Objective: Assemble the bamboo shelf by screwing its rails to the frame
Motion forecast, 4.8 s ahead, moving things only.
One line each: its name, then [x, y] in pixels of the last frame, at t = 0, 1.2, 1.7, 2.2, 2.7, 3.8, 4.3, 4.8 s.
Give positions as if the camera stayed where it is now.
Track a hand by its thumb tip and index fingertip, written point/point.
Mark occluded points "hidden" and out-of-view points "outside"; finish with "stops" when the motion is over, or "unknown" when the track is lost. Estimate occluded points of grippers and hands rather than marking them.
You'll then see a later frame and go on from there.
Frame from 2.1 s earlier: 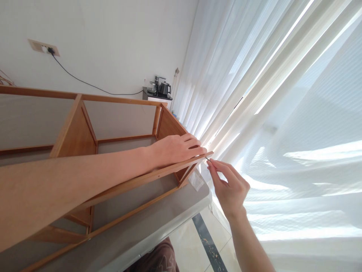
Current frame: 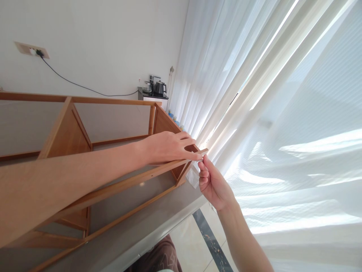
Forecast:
metal hex key: [203, 159] [204, 164] [204, 160] [203, 157] [203, 157] [202, 157] [203, 160] [216, 188]
left hand: [180, 145]/[202, 155] [184, 148]/[199, 155] [182, 146]/[199, 154] [187, 147]/[196, 149] [186, 148]/[201, 149] [184, 146]/[203, 151] stops
right hand: [202, 153]/[201, 160] [208, 158]/[208, 169] [206, 163]/[206, 161] [206, 163]/[205, 160] [207, 162]/[204, 159] [204, 154]/[202, 158] [204, 155]/[203, 158] [213, 178]/[211, 182]

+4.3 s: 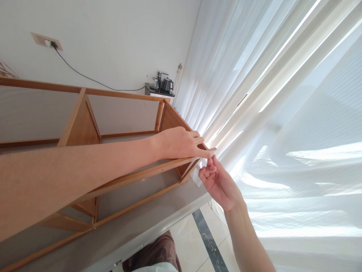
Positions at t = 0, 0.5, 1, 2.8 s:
bamboo shelf frame: [101, 156] [98, 158] [87, 163] [77, 167]
metal hex key: [212, 159] [223, 188] [213, 220] [210, 175]
left hand: [192, 143]/[211, 152] [190, 141]/[211, 152] [204, 150]/[209, 151] unknown
right hand: [213, 154]/[211, 157] [220, 178]/[218, 182] [212, 211]/[208, 212] [212, 164]/[212, 165]

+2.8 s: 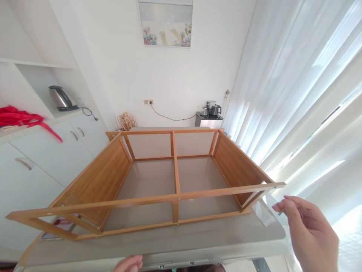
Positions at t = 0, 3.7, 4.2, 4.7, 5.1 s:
bamboo shelf frame: [174, 178] [176, 163] [179, 163] stops
metal hex key: [282, 210] [237, 157] [223, 173] [195, 204] [139, 240]
right hand: [284, 198]/[284, 199] [236, 161]/[236, 160] [236, 158]/[238, 158] [199, 201]/[202, 198] [136, 246]/[136, 248]

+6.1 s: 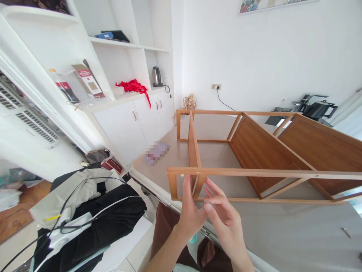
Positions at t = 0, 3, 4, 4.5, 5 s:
metal hex key: [204, 201] hidden outside [334, 248] [318, 247]
left hand: [209, 200]/[191, 175] [220, 224]/[223, 225] [335, 242]/[336, 250] [307, 233]/[309, 237] [289, 224]/[288, 226]
right hand: [206, 207]/[204, 206] [350, 229]/[338, 229] [361, 246]/[356, 250] [344, 245]/[333, 236] [336, 249]/[330, 244]

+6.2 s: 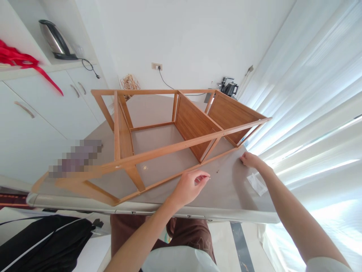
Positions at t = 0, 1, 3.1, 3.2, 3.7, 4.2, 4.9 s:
metal hex key: [226, 179] [196, 179] [187, 186] [186, 186] [186, 183] [186, 186] [154, 197]
metal screw: [209, 178] [185, 183] [184, 185] [183, 185] [183, 183] [184, 184] [151, 193]
left hand: [208, 179]/[211, 179] [184, 176]/[184, 179] [181, 186]/[182, 187] [182, 185]/[182, 184] [182, 182]/[181, 185] [184, 183]/[182, 184] [146, 193]/[154, 193]

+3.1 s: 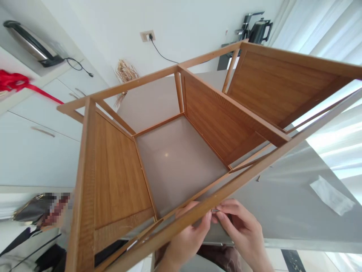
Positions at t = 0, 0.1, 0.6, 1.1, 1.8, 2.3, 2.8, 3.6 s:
metal hex key: [217, 212] [217, 213] [215, 212] [217, 218] outside outside outside outside
metal screw: [213, 211] [212, 212] [212, 212] [213, 215] outside outside outside outside
left hand: [209, 212]/[210, 212] [210, 214]/[210, 210] [211, 212]/[208, 212] [214, 218]/[210, 211] outside outside outside/[129, 271] outside/[123, 269]
right hand: [219, 213]/[217, 212] [220, 216]/[217, 215] [218, 217]/[216, 218] [220, 220]/[216, 218] outside unknown

